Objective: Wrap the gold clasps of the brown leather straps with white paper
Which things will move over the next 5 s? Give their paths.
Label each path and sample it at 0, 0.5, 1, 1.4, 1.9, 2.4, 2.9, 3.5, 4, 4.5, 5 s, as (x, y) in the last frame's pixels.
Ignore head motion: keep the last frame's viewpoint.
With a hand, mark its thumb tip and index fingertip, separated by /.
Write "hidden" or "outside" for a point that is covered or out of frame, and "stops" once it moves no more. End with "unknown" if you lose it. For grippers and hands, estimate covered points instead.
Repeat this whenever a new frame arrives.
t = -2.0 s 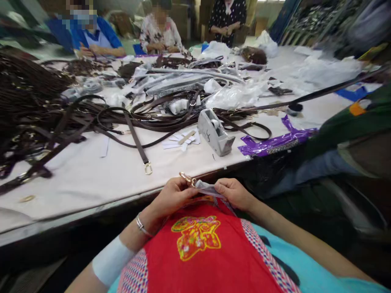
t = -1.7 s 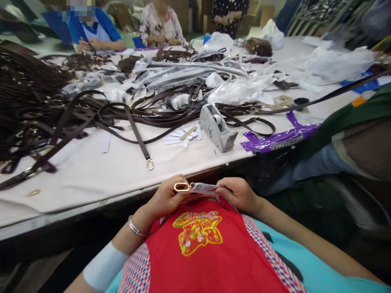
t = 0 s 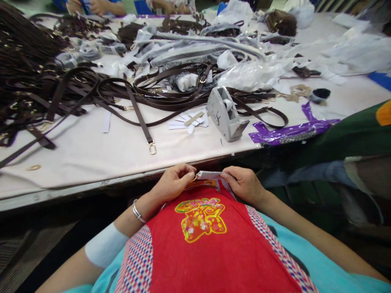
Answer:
brown strap in translucent white sleeve with gold clasps: (208, 175) (207, 179) (206, 181) (208, 177) (208, 186) (211, 183) (208, 179) (191, 153) (196, 159) (212, 172) (202, 157)
left hand: (195, 175)/(194, 178) (198, 179)/(198, 180) (201, 184)/(202, 183) (201, 182)/(197, 189) (199, 179)/(198, 181) (211, 190)/(206, 199) (208, 175)/(212, 186) (190, 149)/(189, 141) (190, 156)/(197, 150) (205, 182)/(198, 184) (191, 139)/(195, 155)
right hand: (224, 175)/(223, 178) (219, 186)/(216, 187) (212, 184)/(206, 185) (210, 181)/(205, 167) (215, 180)/(220, 188) (215, 175)/(220, 181) (220, 171)/(213, 167) (210, 169)/(207, 174) (216, 173)/(215, 184) (221, 164)/(221, 164) (211, 171)/(205, 160)

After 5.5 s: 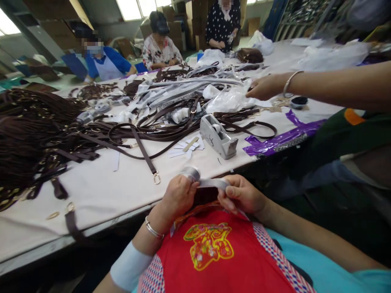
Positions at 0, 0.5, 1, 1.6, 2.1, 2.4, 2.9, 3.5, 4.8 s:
brown strap in translucent white sleeve with gold clasps: (195, 177) (205, 187) (192, 171) (205, 190) (172, 162) (198, 183) (207, 198) (190, 189) (195, 189)
left hand: (197, 184)/(199, 180) (196, 179)/(206, 196) (197, 175)/(197, 171) (199, 188)/(209, 201) (177, 160)/(179, 159) (208, 197)/(200, 193) (206, 204)/(201, 219) (178, 178)/(190, 192) (197, 196)/(197, 192)
right hand: (227, 190)/(222, 198) (217, 184)/(212, 191) (221, 199)/(218, 211) (218, 181)/(217, 191) (202, 198)/(203, 205) (210, 188)/(207, 196) (217, 191)/(220, 194) (198, 190)/(192, 194) (201, 190)/(206, 188)

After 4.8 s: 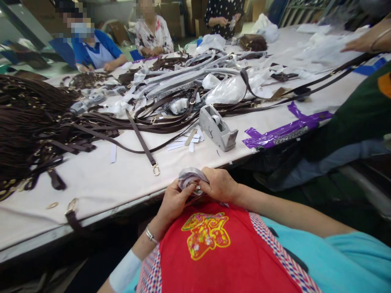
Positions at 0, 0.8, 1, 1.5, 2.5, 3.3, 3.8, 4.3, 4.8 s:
brown strap in translucent white sleeve with gold clasps: (192, 180) (200, 197) (199, 199) (198, 205) (190, 205) (180, 200) (175, 191) (185, 185) (187, 181)
paper strip, tan on one side and white on the other: (191, 137) (191, 137) (191, 137) (191, 137) (191, 137) (185, 140) (182, 174) (195, 190) (186, 181)
left hand: (195, 187)/(195, 183) (204, 201)/(209, 195) (195, 202)/(204, 194) (203, 206)/(206, 213) (191, 203)/(194, 213) (176, 202)/(179, 212) (167, 189)/(173, 189) (178, 180)/(181, 188) (182, 183)/(186, 187)
right hand: (199, 182)/(204, 179) (202, 207)/(201, 191) (202, 208)/(199, 194) (199, 209)/(203, 202) (190, 213)/(194, 205) (188, 136)/(187, 138) (184, 175)/(190, 177) (198, 189)/(200, 190) (189, 179)/(191, 184)

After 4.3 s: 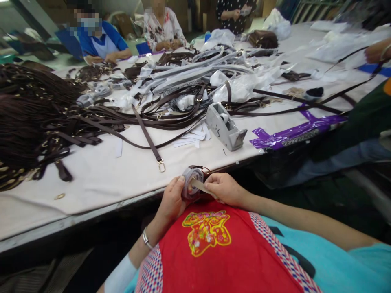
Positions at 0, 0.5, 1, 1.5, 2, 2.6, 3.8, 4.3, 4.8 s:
brown strap in translucent white sleeve with gold clasps: (193, 182) (195, 179) (194, 179) (194, 199) (201, 207) (199, 202) (204, 193) (200, 190) (193, 183)
paper strip, tan on one side and white on the other: (203, 188) (193, 178) (193, 181) (199, 196) (206, 204) (202, 200) (201, 194) (198, 192) (198, 185)
piece of clear tape: hidden hidden hidden hidden hidden hidden (243, 130) (234, 156) (199, 187)
left hand: (185, 177)/(188, 186) (190, 180)/(193, 184) (190, 181)/(192, 190) (203, 200)/(200, 207) (208, 208)/(207, 214) (205, 203)/(201, 211) (203, 196)/(199, 205) (200, 196)/(203, 191) (199, 193)/(200, 193)
right hand: (205, 187)/(207, 189) (197, 177)/(198, 181) (201, 185)/(201, 185) (201, 194)/(201, 199) (205, 202)/(204, 202) (205, 205)/(207, 203) (245, 131)/(243, 133) (233, 156)/(233, 158) (198, 190)/(207, 195)

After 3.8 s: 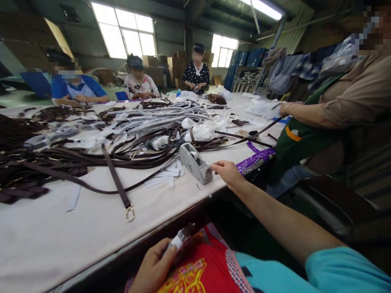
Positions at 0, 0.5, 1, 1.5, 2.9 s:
brown strap in translucent white sleeve with gold clasps: (180, 239) (175, 237) (167, 229) (167, 227) (171, 224)
paper strip, tan on one side and white on the other: (177, 243) (173, 240) (172, 232) (173, 229) (171, 226)
piece of clear tape: (210, 167) (206, 191) (173, 233) (174, 230) (172, 226)
left hand: (179, 244)/(175, 259) (174, 244)/(179, 238) (174, 240)/(175, 241) (173, 238)/(173, 240) (172, 232)/(176, 230)
right hand: (211, 167)/(210, 169) (205, 191)/(205, 193) (172, 236)/(182, 242) (173, 235)/(179, 240) (174, 230)/(178, 237)

